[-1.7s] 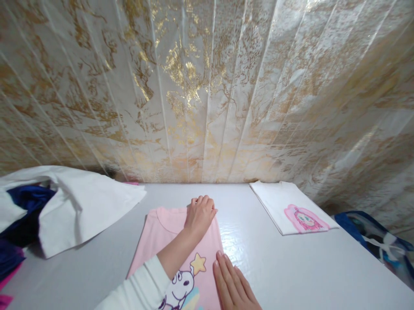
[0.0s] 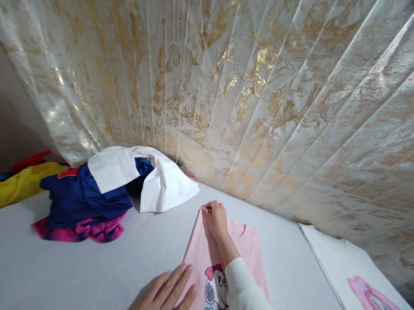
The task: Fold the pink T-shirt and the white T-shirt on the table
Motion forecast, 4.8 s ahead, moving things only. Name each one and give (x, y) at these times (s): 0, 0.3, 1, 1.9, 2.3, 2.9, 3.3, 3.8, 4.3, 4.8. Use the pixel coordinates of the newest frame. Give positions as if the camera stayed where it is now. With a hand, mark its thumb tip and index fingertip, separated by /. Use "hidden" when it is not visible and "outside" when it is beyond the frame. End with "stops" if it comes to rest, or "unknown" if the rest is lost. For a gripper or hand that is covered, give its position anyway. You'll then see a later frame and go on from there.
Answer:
right hand: (206, 208)/(203, 210) (206, 208)/(203, 210) (223, 275)/(238, 248) (232, 243)/(246, 229) (229, 258)/(244, 240) (212, 285)/(219, 256) (226, 291)/(235, 261) (246, 271)/(247, 249) (242, 245)/(246, 229) (224, 279)/(235, 252)

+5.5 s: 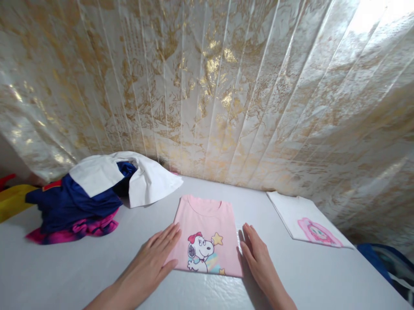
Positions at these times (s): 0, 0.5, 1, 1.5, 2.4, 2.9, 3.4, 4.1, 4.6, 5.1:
pink Snoopy T-shirt: (206, 232) (206, 232) (206, 232) (202, 235) (314, 208) (310, 219) (306, 218) (302, 217) stops
left hand: (175, 257)/(183, 233) (181, 294)/(198, 260) (165, 281)/(176, 249) (178, 231)/(176, 230) (294, 206)/(295, 195) unknown
right hand: (241, 243)/(243, 227) (201, 262)/(205, 236) (227, 255)/(234, 237) (230, 234)/(229, 222) (331, 201)/(323, 196) (333, 216)/(325, 213) (329, 221)/(321, 216) (323, 218)/(314, 215) (321, 218)/(314, 217) (318, 215)/(313, 213)

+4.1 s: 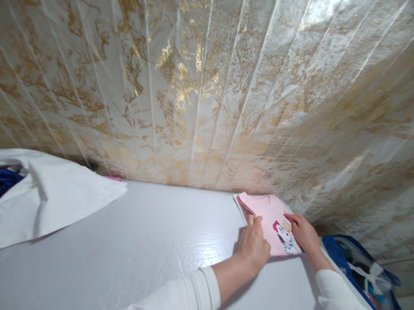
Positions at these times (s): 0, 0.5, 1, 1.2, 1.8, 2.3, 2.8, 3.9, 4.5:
left hand: (262, 243)/(260, 219) (255, 237)/(250, 217) (254, 234)/(250, 215) (252, 238)/(250, 219) (250, 250)/(256, 242) (253, 251)/(262, 234) (275, 258)/(271, 233) (269, 246)/(274, 235) (262, 253)/(250, 222)
right hand: (293, 220)/(284, 216) (291, 220)/(285, 219) (288, 218)/(283, 215) (263, 203)/(257, 196) (247, 193)/(244, 191) (261, 211)/(260, 205) (288, 220)/(286, 217) (304, 229)/(305, 231) (284, 218)/(282, 213)

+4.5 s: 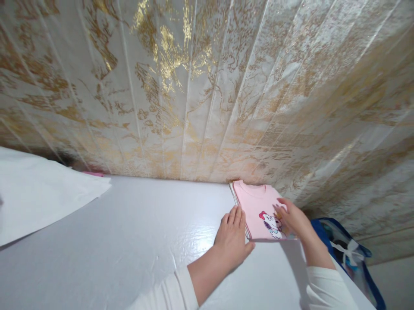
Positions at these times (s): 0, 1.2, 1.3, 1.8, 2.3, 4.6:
left hand: (257, 243)/(245, 213) (255, 261)/(249, 241) (258, 260)/(252, 234) (274, 271)/(260, 235) (278, 288)/(264, 242) unknown
right hand: (277, 207)/(275, 202) (243, 208)/(244, 212) (246, 204)/(246, 207) (243, 202)/(238, 192) (242, 199)/(238, 189) (109, 295)/(109, 285)

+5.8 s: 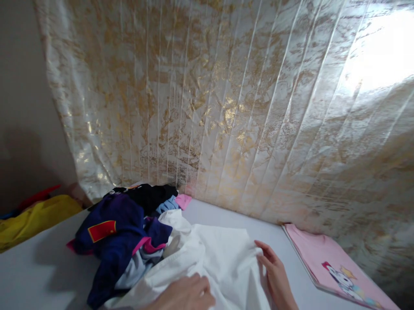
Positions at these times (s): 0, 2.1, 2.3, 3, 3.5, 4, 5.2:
white T-shirt: (210, 263) (228, 285) (222, 276) (222, 266) (223, 260) (220, 267) (227, 251)
right hand: (260, 255)/(259, 245) (264, 248)/(261, 244) (282, 252)/(278, 236) unknown

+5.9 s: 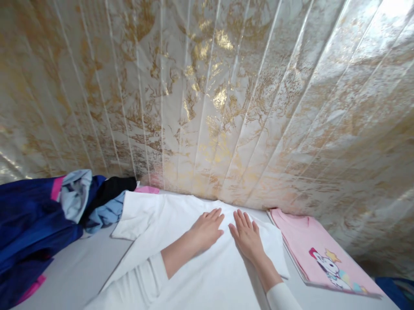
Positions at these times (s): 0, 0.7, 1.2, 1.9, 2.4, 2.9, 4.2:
white T-shirt: (197, 258) (186, 290) outside outside outside stops
left hand: (221, 230)/(225, 217) (166, 221)/(172, 209) outside/(164, 294) outside outside outside/(115, 301) outside
right hand: (232, 226)/(235, 214) (215, 282)/(217, 253) outside outside outside outside outside/(216, 283)

